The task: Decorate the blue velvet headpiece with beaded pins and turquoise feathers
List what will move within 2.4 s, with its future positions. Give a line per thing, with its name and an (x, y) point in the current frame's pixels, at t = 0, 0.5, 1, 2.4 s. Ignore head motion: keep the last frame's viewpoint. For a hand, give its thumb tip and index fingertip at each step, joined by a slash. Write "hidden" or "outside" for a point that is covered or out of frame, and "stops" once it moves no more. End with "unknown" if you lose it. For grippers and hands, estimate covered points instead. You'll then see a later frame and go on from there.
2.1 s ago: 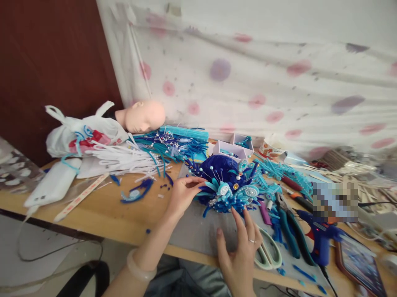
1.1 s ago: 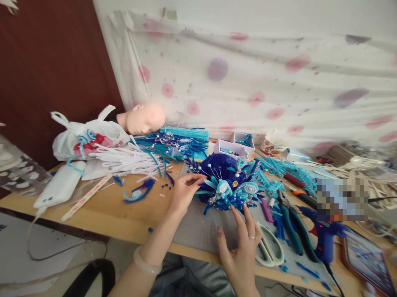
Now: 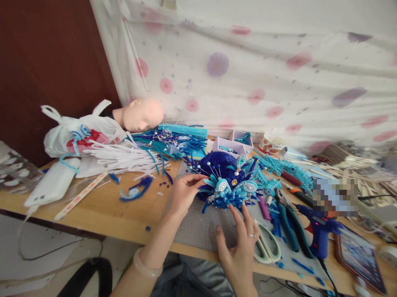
left hand: (211, 179)/(207, 179) (210, 179)/(208, 180) (210, 179)/(207, 179) (158, 172)/(160, 169)

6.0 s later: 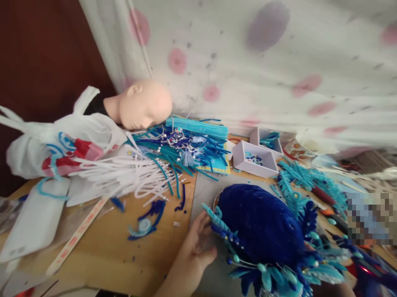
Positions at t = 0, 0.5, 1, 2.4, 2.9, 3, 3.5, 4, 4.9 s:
blue velvet headpiece with turquoise feathers: (264, 239) (252, 219) (259, 214) (252, 201) (232, 182) (227, 177) (201, 152) (201, 175) (224, 202)
scissors with pale green handles: outside outside outside outside outside (306, 294) (295, 279) (316, 294) outside
left hand: (219, 251)/(211, 211) (213, 216)/(205, 196) (209, 210)/(201, 188) (196, 189)/(196, 181) unknown

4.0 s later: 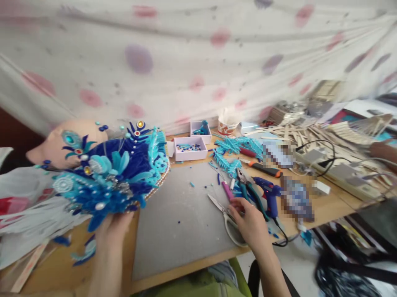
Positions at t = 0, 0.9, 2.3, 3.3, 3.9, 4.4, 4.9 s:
blue velvet headpiece with turquoise feathers: (115, 177) (163, 190) (160, 196) stops
thin clear beaded pin: hidden hidden (232, 237) (184, 255) (196, 245) (228, 243) (241, 247)
left hand: (115, 185)/(119, 167) (144, 208)/(146, 192) unknown
right hand: (230, 205)/(229, 201) (213, 193)/(220, 199) (232, 216)/(232, 225) (177, 256)/(183, 245) (186, 259)/(193, 252) (229, 249)/(234, 247) (238, 241)/(243, 243)

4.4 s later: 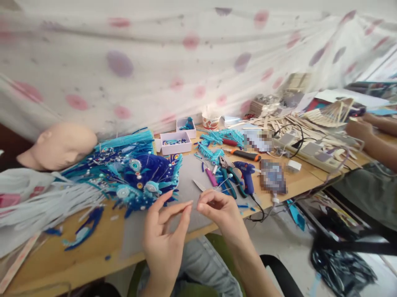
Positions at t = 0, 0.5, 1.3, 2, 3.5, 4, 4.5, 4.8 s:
thin clear beaded pin: (195, 205) (202, 202) (161, 232) (170, 223) (165, 175) (161, 180) (167, 179) (173, 177)
left hand: (188, 206)/(173, 194) (199, 204)/(189, 180) (158, 235)/(163, 228) (167, 229)/(171, 226) unknown
right hand: (194, 207)/(201, 207) (198, 197)/(205, 200) (159, 237)/(164, 234) (169, 222)/(172, 223) (169, 175)/(170, 176) (164, 179)/(166, 179) (167, 175)/(169, 178) (177, 174)/(179, 175)

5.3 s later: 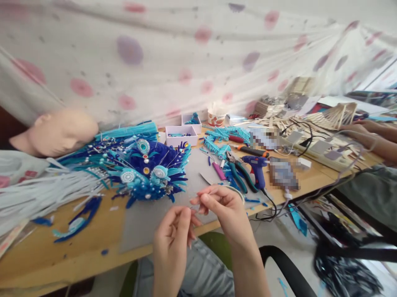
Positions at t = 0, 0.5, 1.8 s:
thin clear beaded pin: (196, 210) (189, 197) (194, 199)
left hand: (189, 205)/(195, 212) (179, 201)/(186, 208) (186, 200)/(192, 207)
right hand: (200, 191)/(197, 193) (203, 180)/(198, 185) (200, 185)/(198, 195)

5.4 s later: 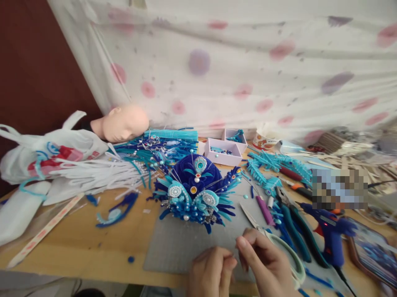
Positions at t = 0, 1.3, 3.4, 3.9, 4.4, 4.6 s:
thin clear beaded pin: (236, 254) (238, 249) (257, 207) (228, 186) (220, 194) (215, 195)
right hand: (237, 234)/(242, 260) (241, 230)/(240, 251) (267, 202)/(268, 207) (232, 185)/(232, 189) (227, 193)/(225, 197) (222, 192)/(217, 197)

